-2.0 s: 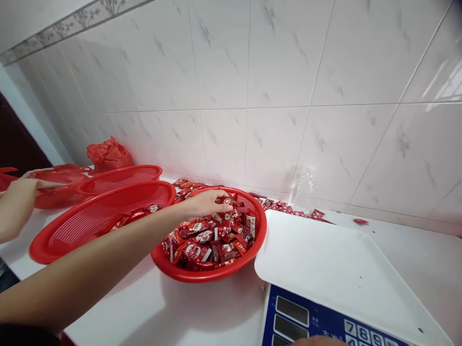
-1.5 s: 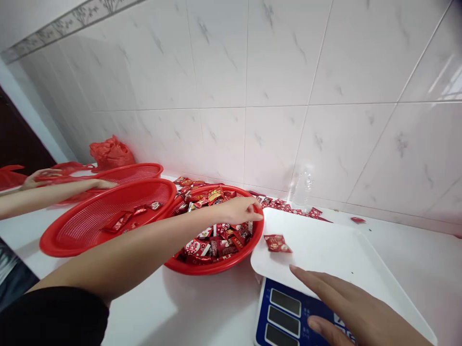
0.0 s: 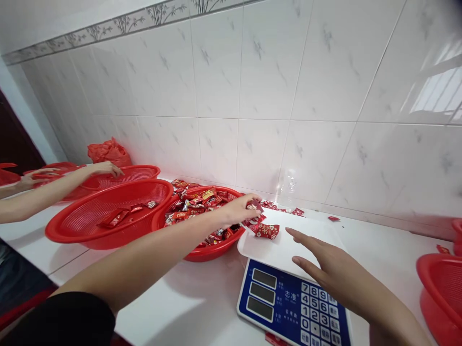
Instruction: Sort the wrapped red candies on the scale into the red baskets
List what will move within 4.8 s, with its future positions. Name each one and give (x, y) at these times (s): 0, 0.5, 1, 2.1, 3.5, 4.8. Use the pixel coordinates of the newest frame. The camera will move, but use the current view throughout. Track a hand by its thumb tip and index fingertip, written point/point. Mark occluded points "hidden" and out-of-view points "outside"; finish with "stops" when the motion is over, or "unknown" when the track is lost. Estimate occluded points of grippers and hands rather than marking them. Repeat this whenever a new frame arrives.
red wrapped candy with gold print: (268, 231) (293, 253) (299, 257) (299, 257) (299, 257) hidden
bunch of red wrapped candies: (253, 213) (277, 239) (281, 240) (281, 240) (290, 237) (284, 238)
left hand: (262, 213)/(264, 201) (281, 247)/(283, 231) (232, 220)/(236, 213) (222, 243)/(232, 230) (287, 251)/(288, 227) (272, 254)/(277, 224)
right hand: (297, 256)/(286, 230) (296, 254)/(285, 232) (308, 249)/(299, 230) (297, 249)/(290, 232) (308, 250)/(295, 229) (306, 240)/(293, 230)

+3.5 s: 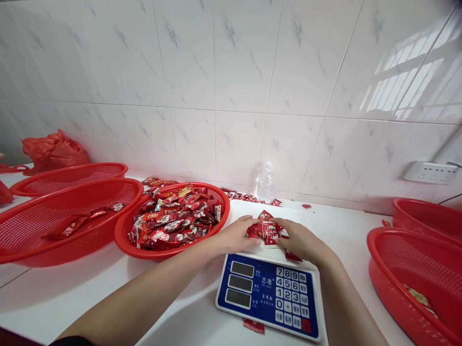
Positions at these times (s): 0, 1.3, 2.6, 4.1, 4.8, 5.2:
bunch of red wrapped candies: (266, 230) (261, 231) (264, 230) (254, 219) (233, 207) (234, 209)
left hand: (263, 244)/(264, 221) (248, 248)/(254, 219) (259, 230)/(258, 224) (249, 208)/(250, 208) (238, 200)/(239, 198) (238, 201)/(239, 199)
right hand: (282, 240)/(270, 221) (280, 231)/(269, 223) (285, 235)/(274, 229) (272, 222)/(270, 212) (259, 224)/(258, 211) (271, 238)/(264, 231)

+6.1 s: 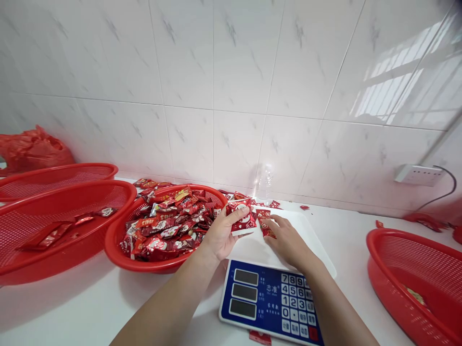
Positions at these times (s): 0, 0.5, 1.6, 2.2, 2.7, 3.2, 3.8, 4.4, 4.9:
bunch of red wrapped candies: (242, 217) (243, 219) (254, 226) (250, 221) (255, 229) (265, 229) (272, 231) (282, 223) (432, 259)
left hand: (249, 210)/(249, 206) (252, 212)/(253, 207) (264, 227)/(256, 208) (254, 215)/(255, 212) (263, 222)/(261, 215) (273, 245)/(272, 213) (274, 255)/(264, 203) (273, 236)/(282, 221) (280, 243)/(284, 225)
right hand: (267, 237)/(261, 223) (272, 246)/(264, 228) (275, 242)/(268, 226) (279, 218)/(275, 209) (272, 217)/(265, 207) unknown

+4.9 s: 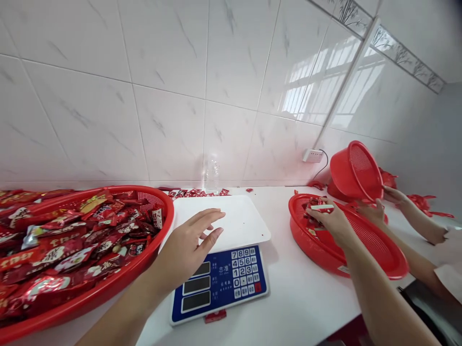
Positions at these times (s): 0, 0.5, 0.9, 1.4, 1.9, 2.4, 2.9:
left hand: (223, 234)/(226, 215) (228, 254)/(239, 238) (168, 234)/(176, 232) (81, 274)/(104, 264) (99, 273)/(110, 245) (102, 269)/(115, 249) (97, 231)/(122, 220)
right hand: (309, 210)/(314, 204) (296, 219)/(298, 205) (220, 258)/(207, 230) (227, 260)/(213, 231) (227, 260)/(212, 232) (224, 264)/(209, 236) (224, 263)/(208, 236)

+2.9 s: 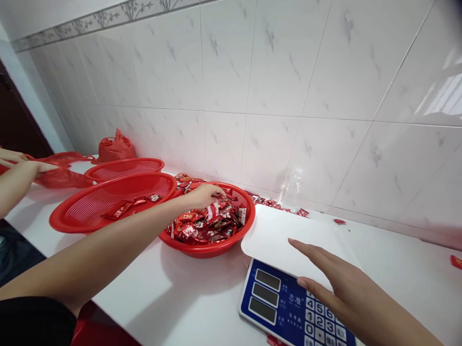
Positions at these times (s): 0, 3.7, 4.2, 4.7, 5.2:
white snack packet with red hearts: hidden (347, 251) (303, 252) stops
handful of small red candies: hidden hidden hidden (227, 229) (240, 207)
left hand: (216, 201)/(227, 200) (258, 235)/(263, 241) (223, 227)/(224, 216) (225, 234)/(232, 227) (244, 206)/(245, 194)
right hand: (304, 276)/(290, 241) (369, 257)/(362, 284) (322, 240)/(321, 240) (317, 242)/(313, 235) (315, 243)/(311, 235)

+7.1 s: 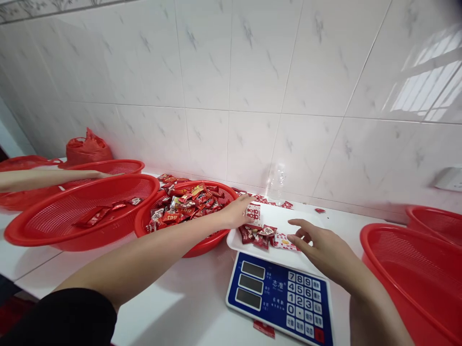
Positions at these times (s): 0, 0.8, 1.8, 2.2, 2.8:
small red and silver wrapped candy: hidden hidden hidden (220, 204) (256, 219)
left hand: (253, 221)/(258, 201) (244, 230)/(254, 224) (211, 224)/(220, 218) (211, 218)/(222, 212) (253, 219)/(256, 212)

